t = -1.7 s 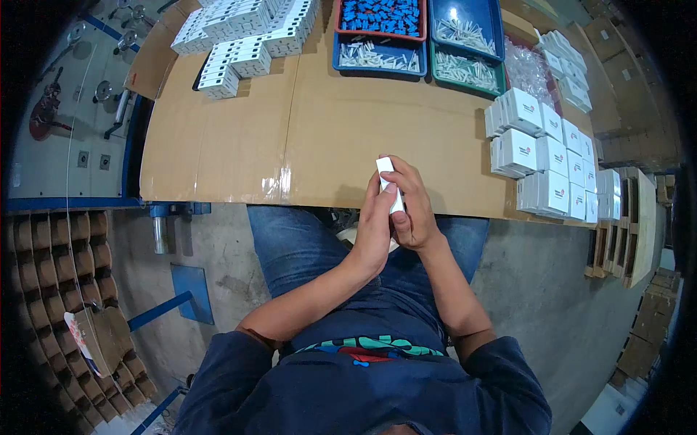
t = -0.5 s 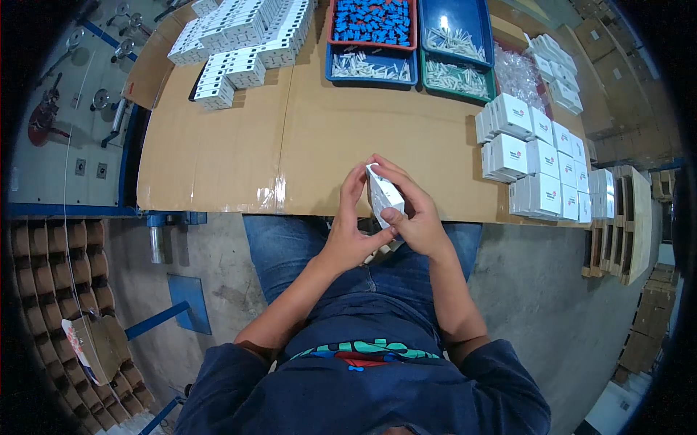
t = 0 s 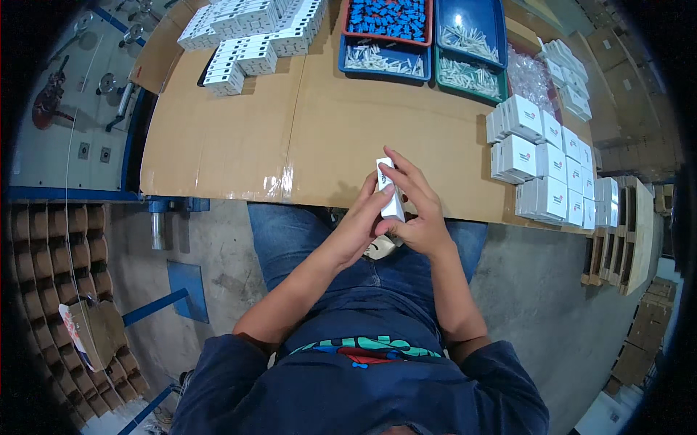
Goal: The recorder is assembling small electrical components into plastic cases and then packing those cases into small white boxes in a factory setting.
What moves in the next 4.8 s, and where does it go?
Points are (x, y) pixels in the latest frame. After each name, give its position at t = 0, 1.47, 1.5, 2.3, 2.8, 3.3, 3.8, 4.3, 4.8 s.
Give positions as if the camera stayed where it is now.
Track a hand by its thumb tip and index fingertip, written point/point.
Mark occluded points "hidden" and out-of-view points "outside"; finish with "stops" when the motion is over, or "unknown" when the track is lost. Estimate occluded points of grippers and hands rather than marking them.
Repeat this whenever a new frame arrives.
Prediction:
white plastic case base: (388, 188) (388, 185) (388, 185) (384, 185) (372, 197) (381, 200) (378, 198) (380, 192) (385, 193)
left hand: (382, 181)/(391, 168) (385, 187)/(395, 174) (385, 187)/(395, 174) (373, 178)/(394, 175) (364, 174)/(397, 186) (373, 184)/(402, 191) (374, 187)/(391, 183) (373, 183)/(382, 176) (383, 190)/(391, 174)
right hand: (372, 230)/(383, 165) (394, 213)/(385, 175) (395, 212)/(385, 175) (384, 215)/(389, 158) (376, 239)/(386, 167) (385, 240)/(386, 177) (396, 232)/(381, 175) (372, 227)/(380, 170) (384, 224)/(386, 173)

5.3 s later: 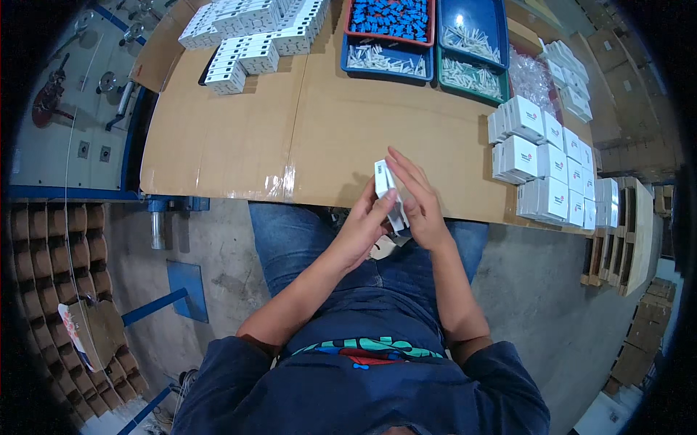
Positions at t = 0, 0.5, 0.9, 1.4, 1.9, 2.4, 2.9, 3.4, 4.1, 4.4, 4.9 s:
white plastic case base: (387, 196) (374, 201) (379, 199) (378, 189) (381, 193) (389, 195) (390, 187) (368, 195) (393, 200) (385, 195) (366, 172)
white square case lid: (396, 198) (390, 203) (395, 199) (390, 191) (392, 202) (401, 198) (400, 188) (386, 194) (414, 183) (429, 169) (419, 173)
left hand: (377, 182)/(392, 177) (365, 174)/(400, 181) (369, 175)/(399, 180) (383, 187)/(368, 161) (381, 180)/(401, 183) (384, 188)/(403, 189) (386, 184)/(395, 174) (353, 163)/(394, 180) (379, 182)/(404, 183) (363, 174)/(390, 168) (365, 181)/(348, 150)
right hand: (392, 209)/(391, 158) (373, 238)/(382, 173) (386, 232)/(390, 169) (385, 228)/(386, 165) (371, 234)/(379, 169) (401, 230)/(390, 173) (405, 218)/(393, 160) (372, 233)/(384, 169) (416, 220)/(399, 167) (443, 182)/(423, 155) (428, 176)/(428, 159)

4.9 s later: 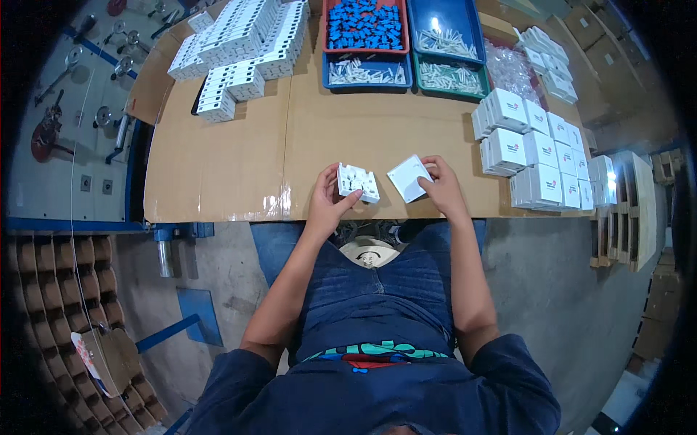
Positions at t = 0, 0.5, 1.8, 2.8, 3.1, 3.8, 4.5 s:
white plastic case base: (357, 183) (355, 171) (353, 165) stops
white square case lid: (409, 178) (407, 161) stops
small clear plastic bag: hidden hidden hidden hidden hidden (488, 57) (508, 91)
left hand: (358, 192)/(338, 164) (366, 194)/(335, 154) (314, 162)/(301, 152) (317, 167)/(301, 156) (315, 169)/(298, 157) (319, 169)/(302, 157) (395, 140)/(397, 133)
right hand: (419, 179)/(418, 164) (409, 180)/(412, 159) (470, 141)/(468, 128) (507, 99)/(509, 94) (512, 82)/(508, 80) (489, 58)/(490, 54) (511, 98)/(512, 87)

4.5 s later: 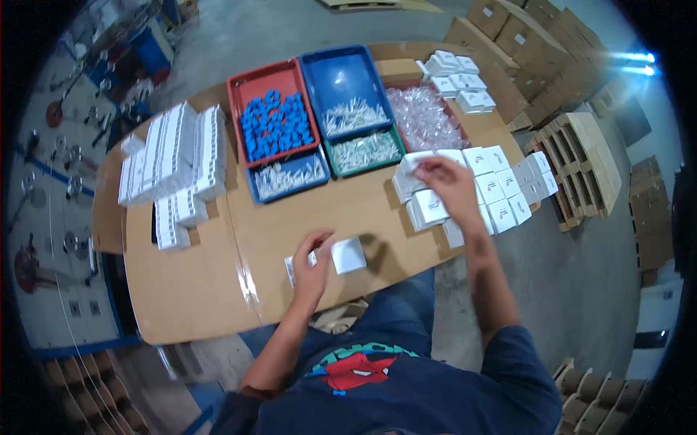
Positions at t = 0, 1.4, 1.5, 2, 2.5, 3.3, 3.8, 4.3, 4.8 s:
small clear plastic bag: (412, 166) (345, 275) (345, 274) (349, 271) (340, 266) (336, 282) (341, 293) (319, 287) (279, 283)
left hand: (327, 246)/(327, 238) (341, 266)/(341, 264) (342, 267)/(340, 264) (343, 268)/(350, 263) (328, 262)/(340, 263) (346, 288)/(336, 269) (351, 300)/(344, 285) (329, 291)/(320, 279) (285, 278)/(276, 272)
right hand: (416, 173)/(415, 160) (351, 275)/(352, 265) (350, 277)/(351, 267) (355, 265)/(362, 262) (351, 266)/(350, 263) (348, 277)/(342, 275) (351, 289)/(347, 287) (363, 217)/(357, 212) (362, 159)/(363, 148)

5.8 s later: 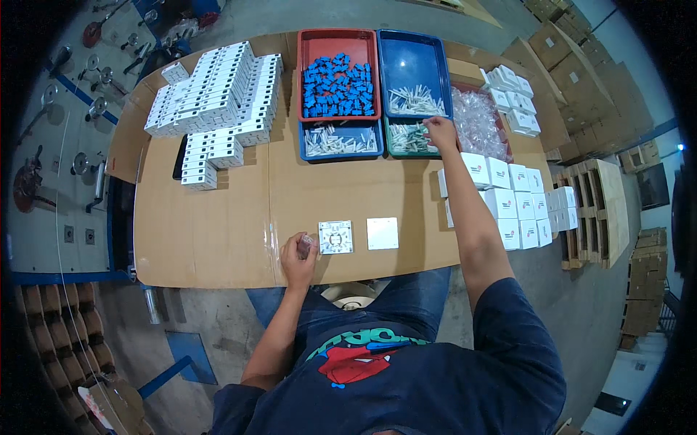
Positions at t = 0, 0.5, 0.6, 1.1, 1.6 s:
small white plastic piece: (425, 123) (388, 171) (362, 207) (322, 230) (337, 217)
left hand: (312, 242)/(303, 235) (322, 240)/(307, 227) (326, 242)/(310, 227) stops
right hand: (422, 121)/(423, 123) (391, 171)/(386, 164) (370, 203)/(366, 196) (327, 232)/(328, 228) (339, 214)/(340, 211)

